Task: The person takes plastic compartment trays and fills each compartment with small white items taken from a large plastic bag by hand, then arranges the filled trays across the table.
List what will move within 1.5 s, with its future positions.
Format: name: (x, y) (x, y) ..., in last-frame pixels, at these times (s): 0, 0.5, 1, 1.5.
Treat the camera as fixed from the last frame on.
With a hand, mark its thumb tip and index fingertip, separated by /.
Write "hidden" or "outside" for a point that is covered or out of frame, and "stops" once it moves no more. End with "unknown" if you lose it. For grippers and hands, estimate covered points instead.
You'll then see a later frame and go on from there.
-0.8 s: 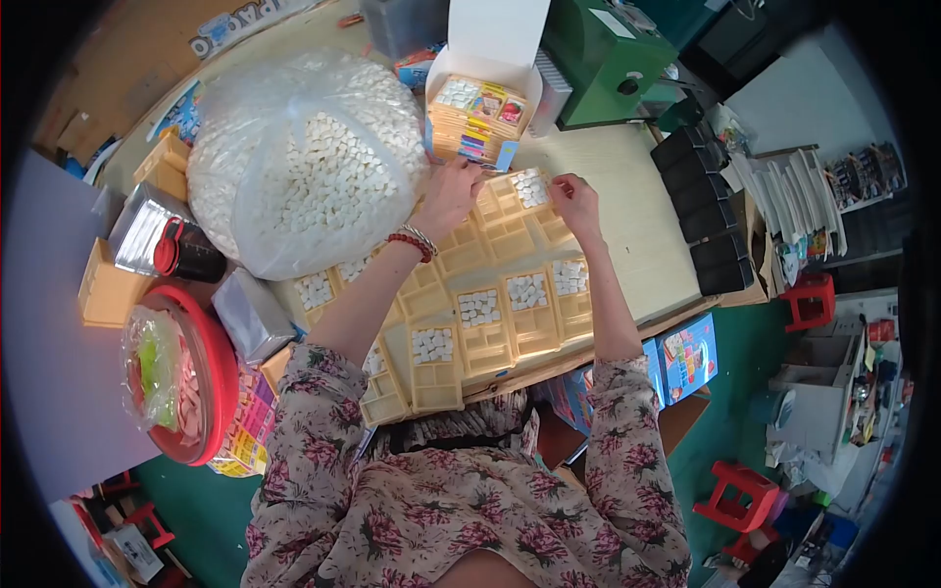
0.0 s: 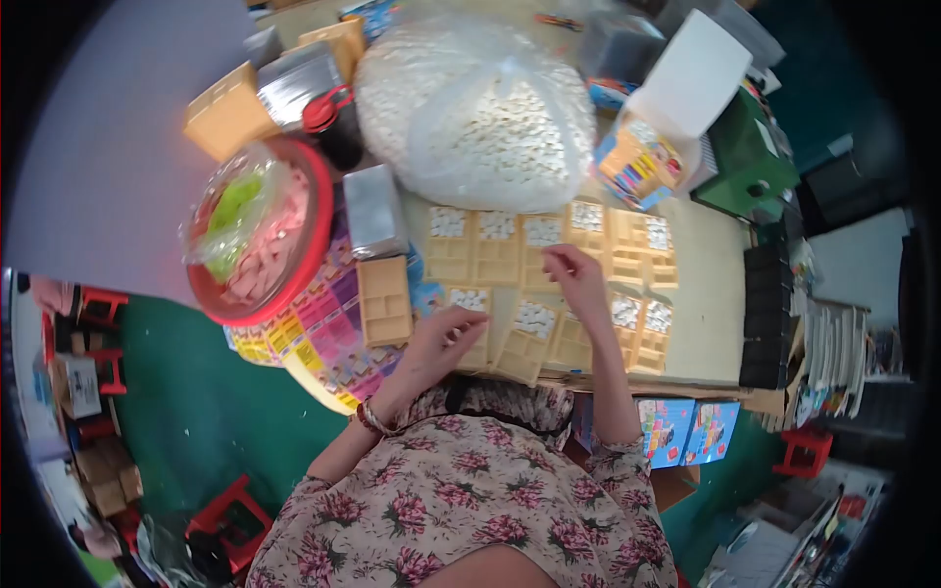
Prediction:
left hand: (481, 330)/(486, 320) (358, 315)/(344, 295) (378, 320)/(363, 294) (376, 323)/(361, 296)
right hand: (548, 259)/(544, 253) (404, 282)/(412, 280) (403, 283)/(415, 279) (409, 293)/(421, 290)

